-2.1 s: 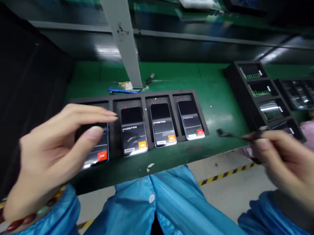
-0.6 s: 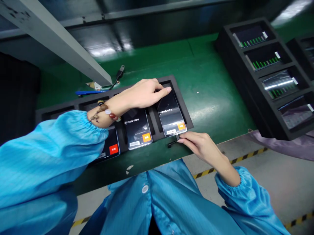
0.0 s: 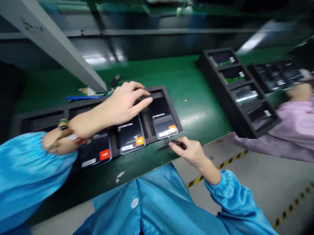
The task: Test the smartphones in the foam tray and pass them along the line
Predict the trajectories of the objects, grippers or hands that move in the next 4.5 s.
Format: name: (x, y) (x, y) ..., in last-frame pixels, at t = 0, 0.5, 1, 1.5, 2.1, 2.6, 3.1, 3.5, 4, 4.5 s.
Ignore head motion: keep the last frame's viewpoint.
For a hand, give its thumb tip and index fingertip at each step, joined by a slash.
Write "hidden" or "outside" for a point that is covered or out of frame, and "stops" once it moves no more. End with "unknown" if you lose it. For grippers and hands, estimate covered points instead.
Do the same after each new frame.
short black USB adapter cable: (163, 148) (155, 163) (137, 161) (138, 156) (139, 155) (141, 156) (141, 159) stops
short black USB adapter cable: (113, 84) (113, 84) (113, 84) (113, 84) (113, 84) (113, 84) (113, 84) (27, 110) (99, 197) (117, 175)
left hand: (149, 101)/(150, 97) (121, 103)/(124, 99) (125, 107)/(128, 109) (125, 105)/(124, 112) (128, 108)/(126, 114) (72, 103)/(62, 104) unknown
right hand: (177, 144)/(166, 143) (159, 171)/(154, 164) (137, 166)/(134, 166) (140, 159)/(136, 159) (143, 157)/(137, 155) (140, 161)/(140, 154) (147, 159)/(142, 160) (109, 165)/(88, 150) (72, 218)/(79, 206) (96, 187)/(111, 184)

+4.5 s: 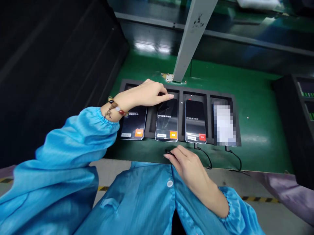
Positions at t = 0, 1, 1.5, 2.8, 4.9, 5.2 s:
short black USB adapter cable: (237, 157) (237, 157) (237, 157) (237, 157) (233, 148) (240, 147)
short black USB adapter cable: (168, 153) (169, 147) (187, 151) stops
left hand: (173, 96)/(165, 101) (173, 96)/(162, 102) (179, 122)/(182, 114) (196, 134)/(208, 127) unknown
right hand: (167, 155)/(170, 158) (167, 148)/(166, 151) (238, 155)/(236, 147) (250, 140)/(244, 131) (227, 146)/(229, 147) (234, 143)/(234, 145)

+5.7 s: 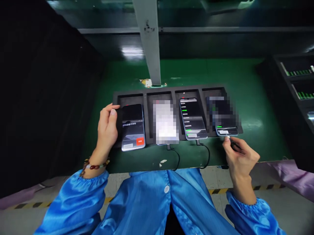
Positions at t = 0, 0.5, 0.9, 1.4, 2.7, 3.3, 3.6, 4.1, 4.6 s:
short black USB adapter cable: (232, 144) (155, 189) (128, 160) (131, 156) (130, 160) stops
blue marker pen: hidden hidden hidden hidden (143, 91) (131, 89) (183, 91) (192, 182) (259, 135)
blue pen cap: hidden hidden hidden hidden (132, 91) (127, 90) (172, 88) (184, 182) (95, 103)
black foam tray with four phones: (177, 116) (177, 116) (177, 116) (177, 116) (165, 135) (170, 125) stops
left hand: (113, 111)/(120, 108) (122, 93)/(130, 98) (123, 98)/(132, 107) (126, 99)/(133, 106) (119, 111)/(124, 115) (112, 107)/(123, 114) (114, 92)/(123, 100) (190, 186)/(172, 186) (91, 94)/(95, 108)
right hand: (224, 137)/(227, 138) (167, 198)/(163, 186) (133, 162)/(143, 162) (136, 157)/(143, 159) (240, 119)/(232, 127) (135, 84)/(135, 88) (183, 94)/(183, 94) (193, 179)/(201, 179) (258, 135)/(265, 128)

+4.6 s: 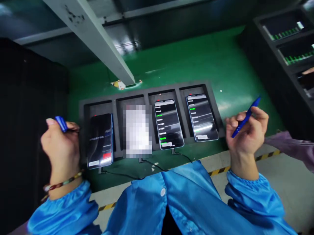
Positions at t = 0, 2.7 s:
blue marker pen: (246, 117) (227, 95)
blue pen cap: (61, 123) (60, 142)
left hand: (48, 116)/(65, 128) (53, 143)/(76, 137)
right hand: (246, 117)/(251, 109) (230, 93)/(230, 95)

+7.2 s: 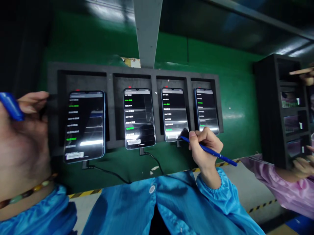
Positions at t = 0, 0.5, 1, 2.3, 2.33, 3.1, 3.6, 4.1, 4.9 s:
blue marker pen: (209, 150) (210, 150) (222, 156) (189, 156) (189, 157) (153, 175) (157, 175) (184, 172) (186, 187)
blue pen cap: hidden hidden (16, 108) (39, 115) (41, 115) (73, 124) (70, 125) (87, 160) (139, 195)
right hand: (191, 131)/(199, 146) (193, 131)/(201, 147) (202, 134)/(207, 150) (169, 138)/(179, 155) (169, 138)/(180, 155) (129, 158)/(142, 176) (134, 156)/(146, 173) (149, 158)/(168, 176) (149, 179)/(174, 194)

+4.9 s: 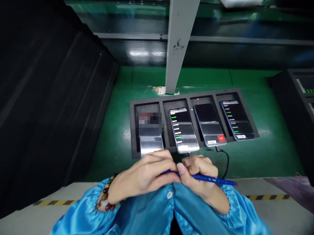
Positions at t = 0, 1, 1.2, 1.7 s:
blue marker pen: (204, 178) (145, 95) stops
blue pen cap: (169, 172) (138, 94) stops
black foam tray with four phones: (192, 124) (192, 127) (190, 126) (186, 124)
left hand: (180, 182)/(178, 181) (155, 152)/(138, 122) (149, 145)/(135, 121) (135, 124)/(130, 110)
right hand: (175, 166)/(194, 182) (259, 115)/(249, 113) (256, 116)/(247, 113) (230, 138)/(238, 129)

